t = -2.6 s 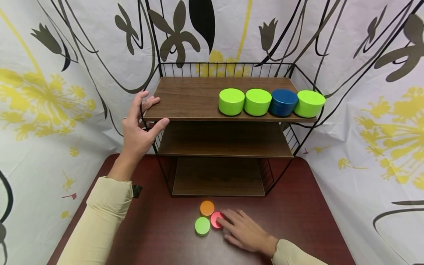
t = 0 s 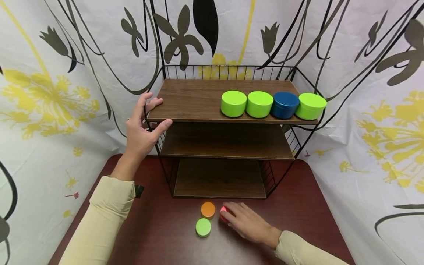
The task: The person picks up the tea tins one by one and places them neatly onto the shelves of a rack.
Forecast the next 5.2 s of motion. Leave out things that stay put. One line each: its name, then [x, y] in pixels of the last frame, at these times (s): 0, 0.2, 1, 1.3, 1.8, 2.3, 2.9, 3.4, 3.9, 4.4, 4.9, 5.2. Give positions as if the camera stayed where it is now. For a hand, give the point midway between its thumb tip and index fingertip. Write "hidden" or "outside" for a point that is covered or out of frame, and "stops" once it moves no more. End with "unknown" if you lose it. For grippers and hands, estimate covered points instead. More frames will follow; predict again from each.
red round tea tin: [225, 214] [225, 213] [220, 198] [217, 195] [214, 187] [212, 178] [209, 162] [205, 143] [202, 123] [207, 108] stops
right hand: [228, 219] [227, 217] [222, 204] [219, 201] [217, 194] [215, 186] [211, 168] [205, 149] [201, 129] [206, 113] [205, 108] [205, 106]

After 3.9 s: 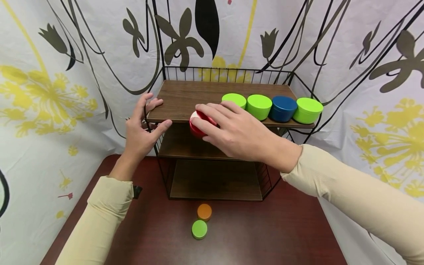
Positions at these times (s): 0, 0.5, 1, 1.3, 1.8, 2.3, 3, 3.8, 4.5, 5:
red round tea tin: [202, 124] [207, 110] [207, 108] stops
right hand: [202, 130] [206, 115] [206, 109] [206, 107] [207, 107] [207, 114] [204, 138] [200, 174] [203, 196] [203, 210]

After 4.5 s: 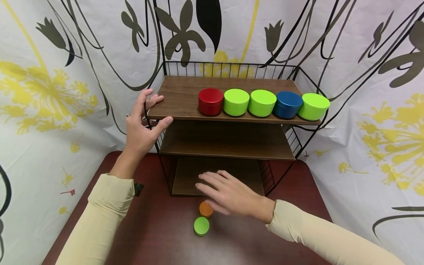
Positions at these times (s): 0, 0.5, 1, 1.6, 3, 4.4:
right hand: [205, 194] [205, 208] [203, 219] [199, 229] [200, 233] [202, 233]

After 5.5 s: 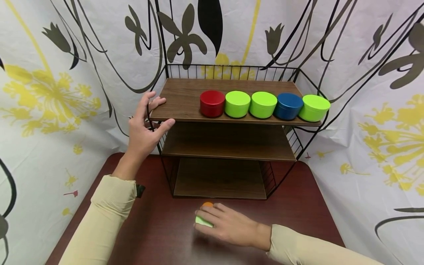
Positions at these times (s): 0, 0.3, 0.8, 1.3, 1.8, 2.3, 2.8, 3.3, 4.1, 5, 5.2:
lime green round tea tin: [203, 222] [203, 221] [202, 211] [201, 195] [196, 181] [192, 156] [184, 134] [179, 110] [188, 101] stops
right hand: [208, 227] [206, 226] [206, 215] [205, 199] [199, 186] [195, 160] [184, 138] [174, 115] [182, 102] stops

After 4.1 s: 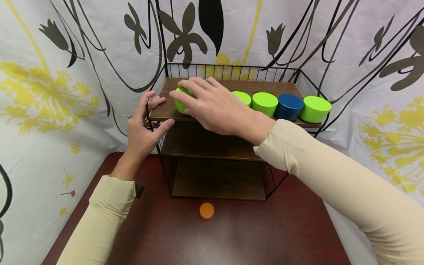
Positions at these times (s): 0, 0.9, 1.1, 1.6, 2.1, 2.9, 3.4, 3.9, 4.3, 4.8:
right hand: [181, 102] [183, 101] [182, 101] [186, 118] [188, 144] [193, 179] [197, 195] [199, 205] [203, 208] [207, 212]

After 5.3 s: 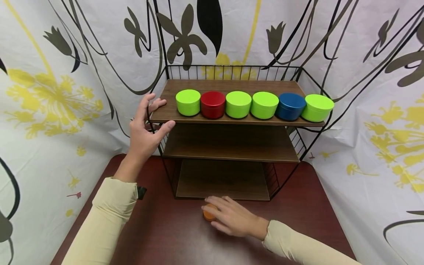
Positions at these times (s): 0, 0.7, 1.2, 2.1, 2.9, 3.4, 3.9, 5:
orange round tea tin: [210, 213] [210, 213] [210, 213] [210, 211] [209, 213] [208, 209] [207, 205] [204, 188]
right hand: [209, 216] [213, 219] [211, 219] [210, 216] [211, 219] [210, 214] [209, 209] [208, 193]

